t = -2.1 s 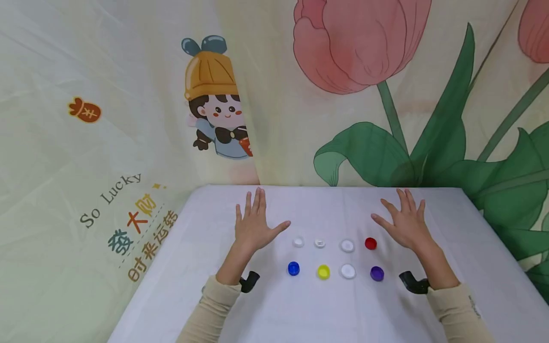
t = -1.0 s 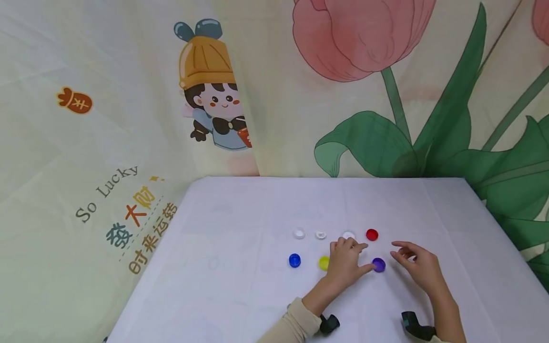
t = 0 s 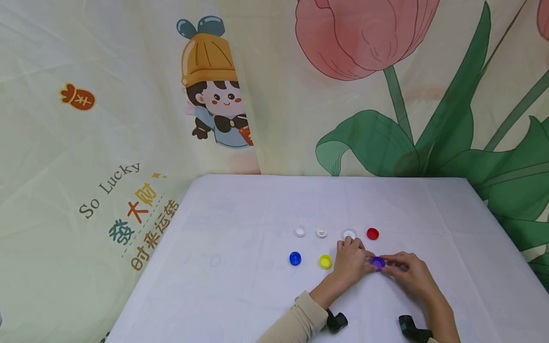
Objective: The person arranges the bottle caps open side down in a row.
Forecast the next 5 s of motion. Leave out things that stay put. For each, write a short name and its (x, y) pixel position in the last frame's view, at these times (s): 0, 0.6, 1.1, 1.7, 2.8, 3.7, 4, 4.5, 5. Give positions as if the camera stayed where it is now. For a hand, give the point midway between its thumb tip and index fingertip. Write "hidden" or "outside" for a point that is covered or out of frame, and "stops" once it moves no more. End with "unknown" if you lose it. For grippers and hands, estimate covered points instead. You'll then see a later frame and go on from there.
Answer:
purple bottle cap: (377, 263) (375, 247) (367, 239) (362, 241) (357, 240) (360, 244) (361, 244) stops
left hand: (360, 258) (355, 245) (348, 238) (339, 235) (337, 238) (341, 242) stops
right hand: (364, 259) (361, 244) (355, 239) (351, 241) (346, 241) (349, 243) stops

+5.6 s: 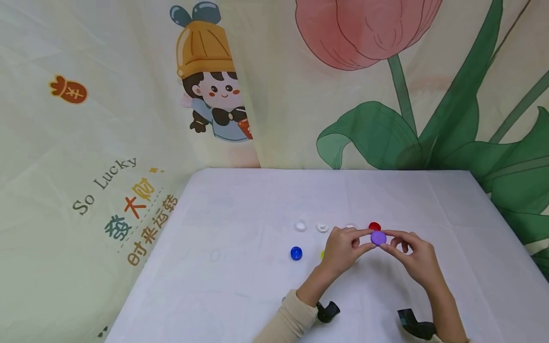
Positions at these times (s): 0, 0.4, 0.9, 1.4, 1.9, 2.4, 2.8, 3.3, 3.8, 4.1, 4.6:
purple bottle cap: (378, 238) (383, 248) (382, 255) stops
large white bottle cap: (352, 257) (352, 257) (352, 257) (352, 257) (352, 257) (352, 257) (351, 255) (355, 245) (359, 237) stops
left hand: (359, 238) (362, 246) (361, 252) (361, 253) (343, 240) (333, 251) (332, 252) (338, 243) (340, 236) stops
right hand: (368, 239) (368, 246) (366, 252) (367, 254) (355, 248) (340, 253) (340, 254) (343, 244) (349, 237) stops

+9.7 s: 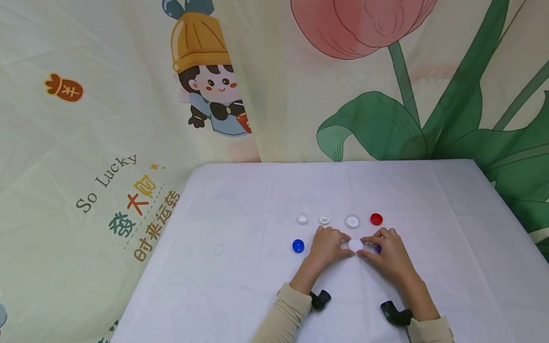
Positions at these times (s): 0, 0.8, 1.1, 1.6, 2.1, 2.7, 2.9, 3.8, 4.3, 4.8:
yellow bottle cap: (330, 248) (330, 248) (327, 248) (327, 247) (330, 234) (332, 232) (332, 232) (333, 234) (336, 230) (339, 235)
left hand: (336, 243) (312, 243) (310, 245) (311, 245) (315, 235) (317, 233) (317, 231) (315, 233) (318, 229) (322, 234)
right hand: (344, 245) (325, 243) (318, 246) (317, 246) (320, 236) (325, 234) (325, 234) (324, 236) (328, 234) (329, 234)

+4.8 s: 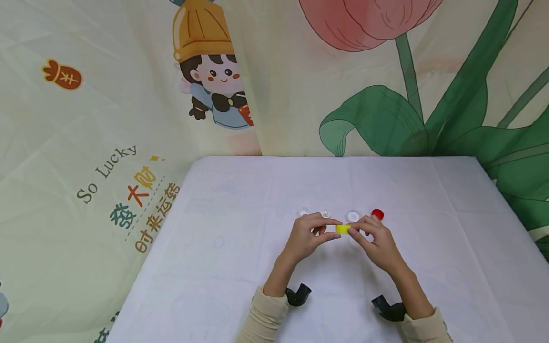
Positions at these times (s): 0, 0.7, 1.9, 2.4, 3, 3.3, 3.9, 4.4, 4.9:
yellow bottle cap: (343, 230) (344, 226) (325, 235) (325, 243) stops
blue bottle cap: hidden hidden hidden hidden (299, 242) (299, 242) (298, 244) (305, 234) (316, 230)
left hand: (324, 228) (324, 227) (308, 233) (307, 240) (299, 235) (286, 234) (282, 242) (289, 233) (300, 229)
right hand: (332, 228) (332, 227) (314, 234) (314, 242) (311, 239) (299, 237) (287, 242) (292, 234) (305, 229)

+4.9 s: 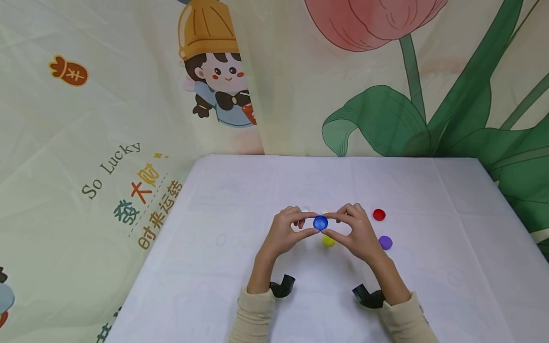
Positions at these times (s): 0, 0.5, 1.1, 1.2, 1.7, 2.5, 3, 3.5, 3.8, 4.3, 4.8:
blue bottle cap: (320, 223) (333, 225) (336, 224) (336, 224) (337, 222) (339, 223) (334, 222) (313, 223) (306, 229) (307, 234) (307, 235)
left hand: (304, 223) (314, 224) (316, 223) (317, 223) (319, 222) (320, 223) (315, 222) (296, 222) (290, 229) (288, 232) (288, 206)
right hand: (308, 223) (321, 225) (323, 224) (324, 225) (327, 224) (327, 223) (322, 222) (300, 222) (293, 230) (295, 232) (299, 205)

